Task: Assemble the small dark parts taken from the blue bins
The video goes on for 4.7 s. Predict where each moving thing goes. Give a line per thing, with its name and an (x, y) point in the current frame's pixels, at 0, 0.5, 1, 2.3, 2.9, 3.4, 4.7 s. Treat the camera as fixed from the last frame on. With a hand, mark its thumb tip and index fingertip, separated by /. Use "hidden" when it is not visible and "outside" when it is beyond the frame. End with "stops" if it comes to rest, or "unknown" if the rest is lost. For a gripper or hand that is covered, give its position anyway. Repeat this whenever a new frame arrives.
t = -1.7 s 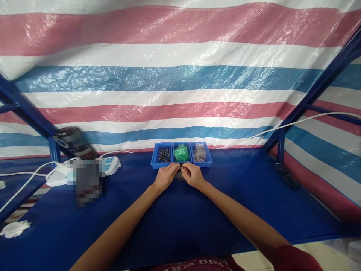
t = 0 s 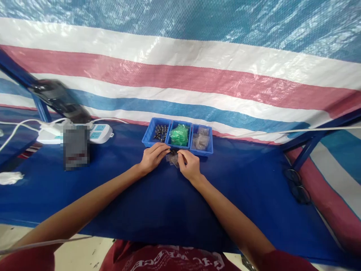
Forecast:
left hand: (168, 151)/(170, 148) (167, 153)/(170, 150) (172, 132)/(170, 134) (172, 153)/(171, 150) (169, 149)/(169, 147) (168, 150)/(169, 148) (164, 132)/(162, 132)

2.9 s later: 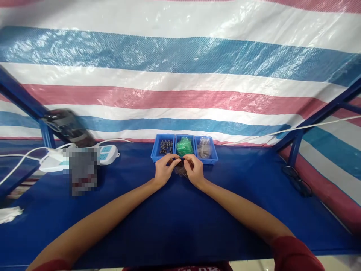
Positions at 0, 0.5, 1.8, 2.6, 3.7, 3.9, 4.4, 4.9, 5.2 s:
small black connector part: hidden hidden hidden hidden hidden (187, 175) (182, 159) stops
left hand: (180, 160)/(179, 158) (179, 161)/(179, 159) (170, 146)/(168, 146) (167, 149)/(169, 150) (179, 162)/(180, 161) (179, 162)/(180, 161) (179, 160)/(180, 159) (180, 160)/(181, 159) (180, 160)/(181, 156)
right hand: (185, 162)/(183, 159) (183, 162)/(180, 160) (185, 159)/(181, 160) (184, 159)/(180, 161) (191, 184)/(194, 180) (189, 175)/(191, 176) (186, 161)/(184, 160) stops

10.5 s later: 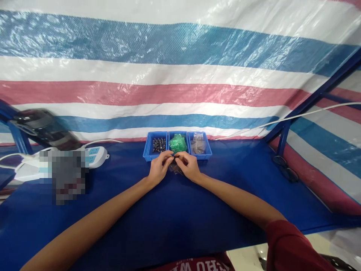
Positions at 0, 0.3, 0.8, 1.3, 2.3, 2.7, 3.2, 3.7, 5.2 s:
small black connector part: (174, 156) (173, 156) (178, 156) (177, 155) (176, 156) (174, 158) (175, 156) (176, 155) (165, 139)
left hand: (172, 158)/(173, 153) (173, 158)/(174, 153) (176, 159)/(177, 154) (174, 159)/(175, 154) (171, 158)/(174, 153) (171, 159)/(174, 154) (173, 159)/(174, 154) (173, 159)/(175, 156) (165, 142)/(166, 141)
right hand: (177, 159)/(175, 157) (176, 160)/(174, 158) (181, 155)/(178, 158) (180, 155)/(179, 163) (180, 159)/(174, 156) stops

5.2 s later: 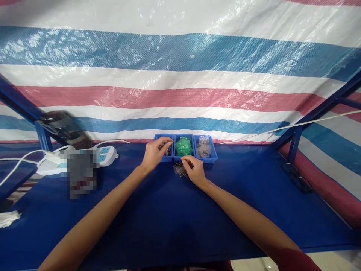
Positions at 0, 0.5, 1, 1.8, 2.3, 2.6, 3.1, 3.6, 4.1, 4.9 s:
left hand: (171, 145)/(172, 144) (167, 147)/(167, 148) (176, 162)/(177, 160) (177, 162)/(179, 158) (177, 162)/(178, 162) (180, 163)/(180, 162) (180, 165)/(179, 164) (180, 164)/(179, 164) (179, 164)/(179, 164) (179, 163)/(180, 162)
right hand: (184, 161)/(180, 160) (185, 160)/(181, 160) (182, 172)/(186, 167) (185, 160)/(181, 161) (182, 163)/(182, 163) (184, 163)/(183, 162) (183, 164)/(182, 164) (182, 164)/(183, 166) (183, 163)/(183, 167) (183, 162)/(182, 163)

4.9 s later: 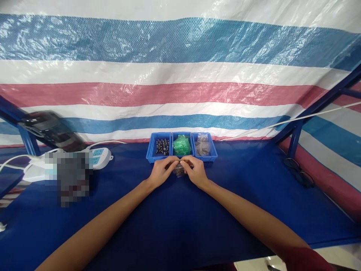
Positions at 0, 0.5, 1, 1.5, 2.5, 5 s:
left hand: (177, 163)/(179, 161) (176, 163)/(178, 161) (175, 162)/(178, 162) (173, 163)/(178, 162) (172, 160)/(172, 155) (178, 164)/(179, 160)
right hand: (182, 162)/(180, 163) (184, 162)/(181, 161) (183, 162)/(182, 161) (184, 162)/(179, 161) (191, 161)/(190, 162) unknown

